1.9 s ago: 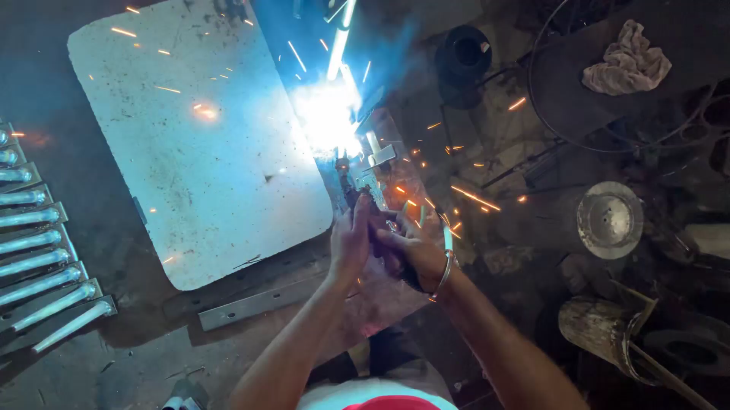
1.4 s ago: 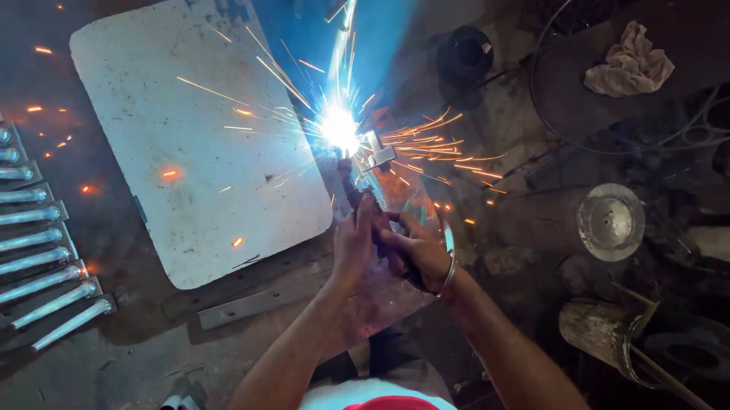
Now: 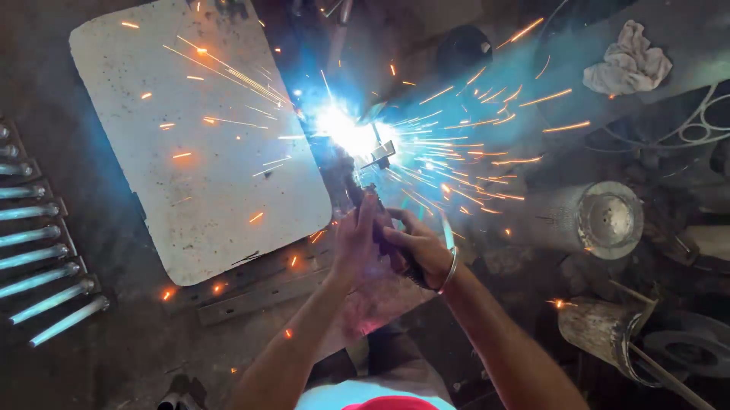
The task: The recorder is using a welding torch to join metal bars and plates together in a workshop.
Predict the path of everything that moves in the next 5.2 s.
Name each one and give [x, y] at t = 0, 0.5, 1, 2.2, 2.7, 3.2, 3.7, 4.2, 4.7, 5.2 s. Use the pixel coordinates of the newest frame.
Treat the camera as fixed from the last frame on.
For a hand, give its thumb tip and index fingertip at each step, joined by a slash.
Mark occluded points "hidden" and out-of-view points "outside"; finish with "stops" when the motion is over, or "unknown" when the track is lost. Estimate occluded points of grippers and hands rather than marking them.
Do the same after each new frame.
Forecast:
MIG welding torch with hose: [367, 207] [368, 207] [370, 208] [437, 231] [443, 189] [428, 177] stops
left hand: [368, 198]/[384, 220] [368, 199]/[379, 218] [369, 199]/[384, 218] [463, 259]/[460, 270] [434, 200]/[411, 216] [424, 177]/[408, 194] [418, 173]/[415, 190] [421, 184]/[410, 177] [421, 196]/[413, 170] [424, 208]/[416, 181]
right hand: [388, 230]/[379, 213] [388, 229]/[382, 212] [390, 230]/[382, 214] [456, 263]/[458, 230] [459, 205]/[453, 207] [436, 184]/[428, 181] [430, 181]/[428, 186] [432, 180]/[430, 186] stops

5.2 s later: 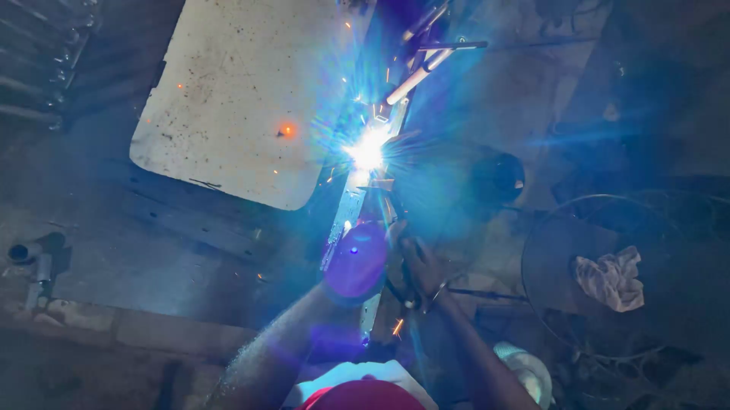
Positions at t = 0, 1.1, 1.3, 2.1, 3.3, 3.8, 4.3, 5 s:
MIG welding torch with hose: [399, 233] [428, 256] [426, 260] [564, 304] hidden hidden [392, 8] [391, 32]
left hand: [381, 255]/[392, 227] [394, 254]/[380, 245] [398, 277]/[383, 266] [464, 350]/[452, 315] [441, 142]/[420, 141] [461, 74]/[465, 96] outside/[468, 25] outside
right hand: [406, 244]/[404, 246] [430, 278]/[423, 260] [429, 285]/[426, 272] [643, 355]/[567, 314] unknown

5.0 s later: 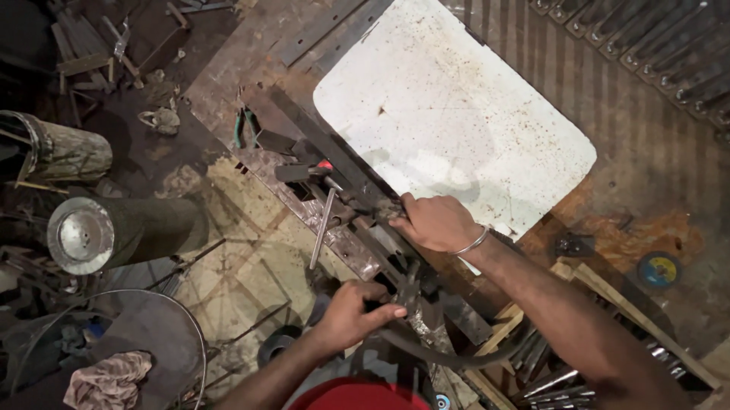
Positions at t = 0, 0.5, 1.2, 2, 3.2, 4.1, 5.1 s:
MIG welding torch with hose: [388, 211] [401, 215] [395, 215] [401, 215] [396, 215] [395, 210] [415, 190]
right hand: [393, 223]/[415, 207] [402, 219]/[409, 209] [399, 224]/[416, 206] [398, 225]/[412, 204] [396, 225]/[416, 199] [396, 222]/[418, 204] [416, 198]/[426, 178]

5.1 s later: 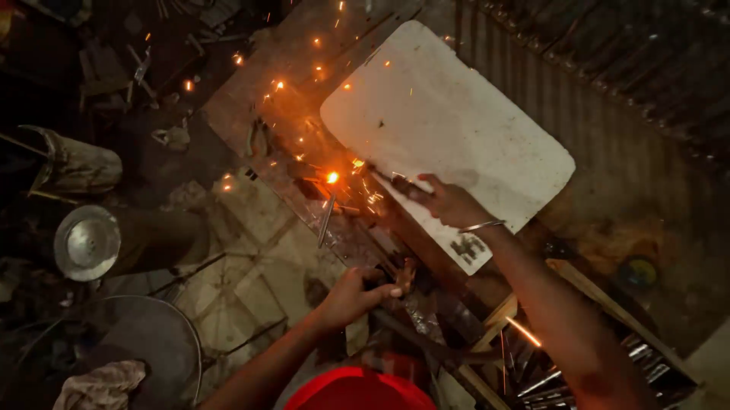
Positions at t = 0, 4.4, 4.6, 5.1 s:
MIG welding torch with hose: [413, 190] hidden [504, 278] [504, 278]
clamp screw with T-handle: [326, 221] hidden [301, 196] [299, 192]
left hand: [398, 290]/[391, 288] [294, 214]/[305, 196] [307, 188]/[312, 170] [302, 201]/[310, 186]
right hand: [413, 196]/[422, 182] [279, 217]/[277, 188] [322, 255]/[315, 236] [296, 231]/[312, 227]

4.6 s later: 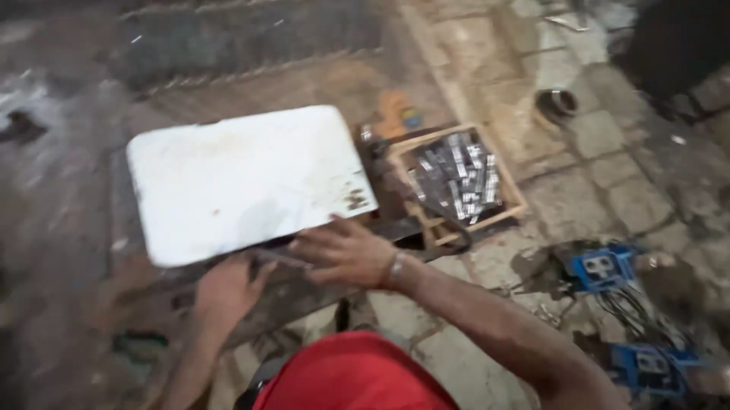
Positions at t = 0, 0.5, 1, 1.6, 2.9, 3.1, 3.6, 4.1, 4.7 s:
metal sleeve jig piece: hidden hidden hidden hidden [359, 248] [359, 248] [365, 248] [349, 231] [329, 209]
clamp screw with T-handle: [283, 260] [266, 258] [276, 264] [244, 245] [289, 273] [289, 263] stops
left hand: [268, 267]/[250, 259] [273, 282]/[260, 274] [271, 294]/[274, 289] [240, 298]/[235, 275] [241, 294]/[229, 273] [243, 286]/[218, 265] [237, 288]/[207, 282] [244, 283]/[225, 276] [234, 289]/[220, 278]
right hand: [334, 277]/[315, 275] [304, 288]/[307, 273] [298, 241]/[313, 247] [283, 269]/[274, 240] [321, 307]/[326, 305] [359, 306]/[361, 275] [362, 254]/[369, 233] [403, 217]/[417, 208] [315, 218]/[309, 203]

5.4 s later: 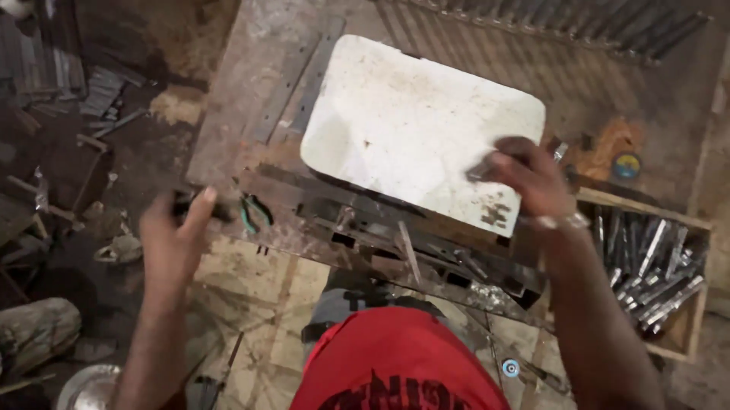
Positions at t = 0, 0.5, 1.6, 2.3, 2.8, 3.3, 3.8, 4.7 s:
flat steel bar bracket with two rods: [405, 237] [405, 237] [413, 221] [432, 78] [419, 66] [418, 70] [418, 69] [396, 58]
metal sleeve jig piece: [196, 207] [292, 241] hidden hidden hidden hidden hidden hidden
metal sleeve jig piece: [488, 169] [484, 313] hidden hidden hidden hidden hidden hidden
left hand: [209, 195]/[203, 204] [298, 224]/[296, 233] [374, 234]/[374, 227] [410, 77]/[406, 81] [409, 73]/[413, 57] [349, 114]/[337, 118] [350, 113]/[338, 118] [340, 119]/[332, 122]
right hand: [495, 155]/[491, 145] [493, 309]/[488, 303] [429, 252]/[438, 239] [458, 84]/[457, 80] [446, 172]/[459, 140] [445, 177]/[457, 150] [445, 173]/[457, 148] [436, 146]/[451, 122]

